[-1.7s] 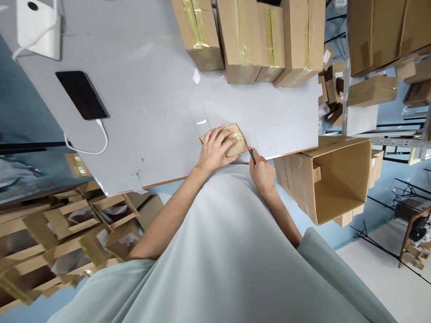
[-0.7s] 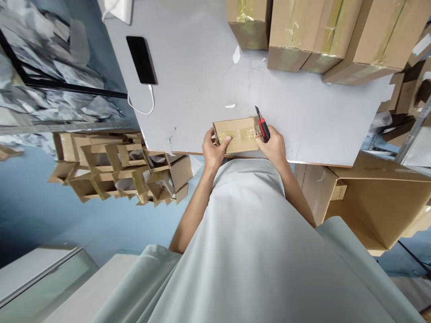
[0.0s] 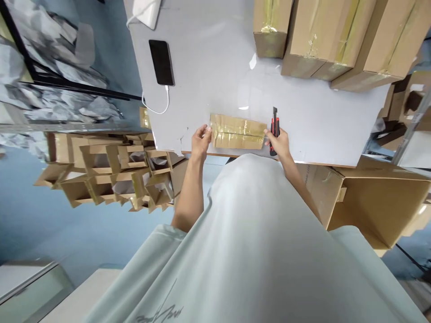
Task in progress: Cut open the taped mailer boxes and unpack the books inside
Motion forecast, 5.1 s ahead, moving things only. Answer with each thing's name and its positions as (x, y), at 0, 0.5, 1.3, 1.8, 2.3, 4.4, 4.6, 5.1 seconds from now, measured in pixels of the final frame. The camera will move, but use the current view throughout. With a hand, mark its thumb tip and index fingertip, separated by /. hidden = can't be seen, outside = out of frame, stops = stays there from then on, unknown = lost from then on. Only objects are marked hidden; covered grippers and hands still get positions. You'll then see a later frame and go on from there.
small taped cardboard box: (238, 133) (251, 132) (251, 129) (249, 129) (250, 128) (258, 128) stops
red and black utility knife: (275, 128) (280, 134) (246, 136) (244, 133) hidden (281, 131) (262, 138) (245, 140)
right hand: (262, 129)/(267, 134) (270, 134)/(273, 136) (241, 139)/(251, 137) (240, 135)/(250, 133) unknown

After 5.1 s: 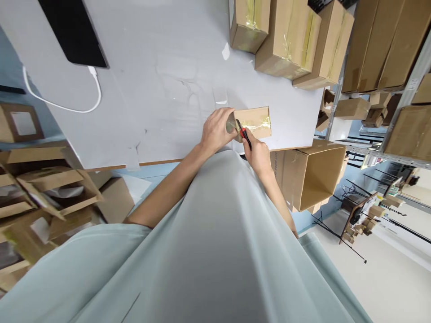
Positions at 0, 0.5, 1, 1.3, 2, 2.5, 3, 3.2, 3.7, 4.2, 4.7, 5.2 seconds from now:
red and black utility knife: (244, 135) (245, 144) (245, 152) (255, 144) (267, 138) (274, 135) (269, 131) (268, 129) (273, 147) (269, 131) (270, 138) (268, 136)
left hand: (238, 130)/(238, 110) (236, 115)/(238, 114) (236, 114)/(236, 114) (234, 115)/(235, 114) (235, 119)/(233, 113) (268, 134)/(266, 126) (266, 139)/(268, 124) (266, 138)/(268, 124) (272, 140)/(270, 126) (267, 139)/(271, 126) (267, 143)/(268, 130) (261, 139)/(266, 126)

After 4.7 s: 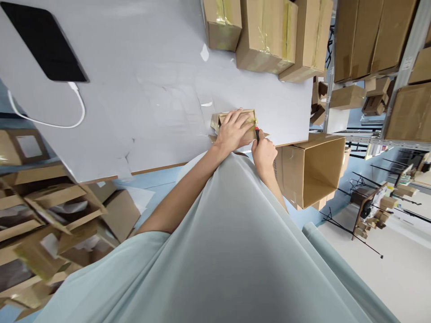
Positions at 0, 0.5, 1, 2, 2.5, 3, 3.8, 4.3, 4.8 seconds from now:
small taped cardboard box: (236, 127) (235, 124) (237, 123) (235, 122) (234, 126) (235, 122) (213, 124) (200, 123) (219, 117)
red and black utility knife: (257, 134) (255, 132) (261, 138) (254, 107) (250, 109) (268, 107) (269, 120) stops
left hand: (255, 139)/(255, 126) (249, 137)/(252, 122) (249, 138)/(248, 124) (250, 137)/(245, 123) (248, 138)/(244, 127) (234, 131)/(206, 109) (205, 130)/(191, 125) (171, 128)/(164, 124) unknown
right hand: (258, 141)/(260, 130) (257, 139)/(257, 126) (263, 144)/(260, 134) (253, 116)/(253, 116) (254, 117)/(250, 115) (267, 113)/(264, 114) (247, 119)/(245, 120) (234, 117)/(229, 120) (247, 116)/(246, 120)

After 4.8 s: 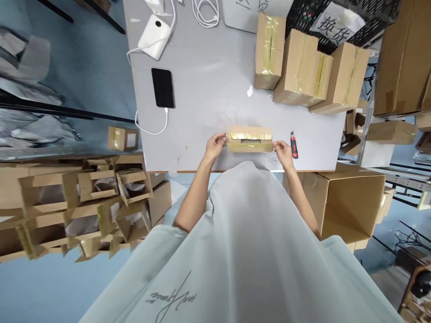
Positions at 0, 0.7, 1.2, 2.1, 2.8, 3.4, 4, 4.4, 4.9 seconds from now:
small taped cardboard box: (249, 139) (247, 146) (248, 140) (250, 140) (249, 141) (247, 147) (249, 147) (242, 155) (242, 155)
green and cream book: hidden hidden (248, 139) (248, 139) (253, 140) (251, 148) (253, 150) (252, 143) (254, 140)
white foam wrapping sheet: hidden (255, 142) (255, 142) (255, 142) (264, 141) (264, 149) (262, 154) (270, 148) (280, 145)
right hand: (273, 141)/(272, 144) (264, 144)/(263, 131) (264, 121)/(262, 115) (275, 142)/(272, 132) (263, 151)/(259, 149) (262, 153)/(261, 141) (262, 152)/(259, 148) (273, 145)/(272, 133) (279, 147)/(277, 149)

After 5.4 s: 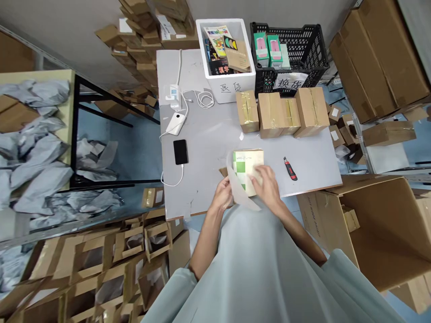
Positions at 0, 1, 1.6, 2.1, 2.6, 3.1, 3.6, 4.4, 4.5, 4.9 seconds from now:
green and cream book: (249, 171) (282, 171) (286, 167) (259, 174) (239, 163) (229, 168) (233, 172) (212, 166) (213, 167) (220, 173)
white foam wrapping sheet: (239, 188) (241, 177) (239, 181) hidden hidden hidden hidden hidden hidden hidden
left hand: (239, 181)/(239, 177) (225, 173)/(227, 171) (256, 176)/(257, 173) (232, 164)/(249, 175) (224, 171)/(229, 165) (216, 174)/(220, 167) (225, 175)/(232, 157) (219, 177)/(221, 161) (220, 179)/(221, 161) (213, 183)/(220, 165)
right hand: (251, 178)/(251, 171) (285, 173)/(290, 171) (290, 168)/(295, 167) (272, 178)/(268, 179) (261, 162)/(258, 149) (240, 171)/(244, 162) (234, 177)/(243, 170) (204, 196)/(220, 170) (205, 195)/(221, 172) (218, 189)/(232, 173)

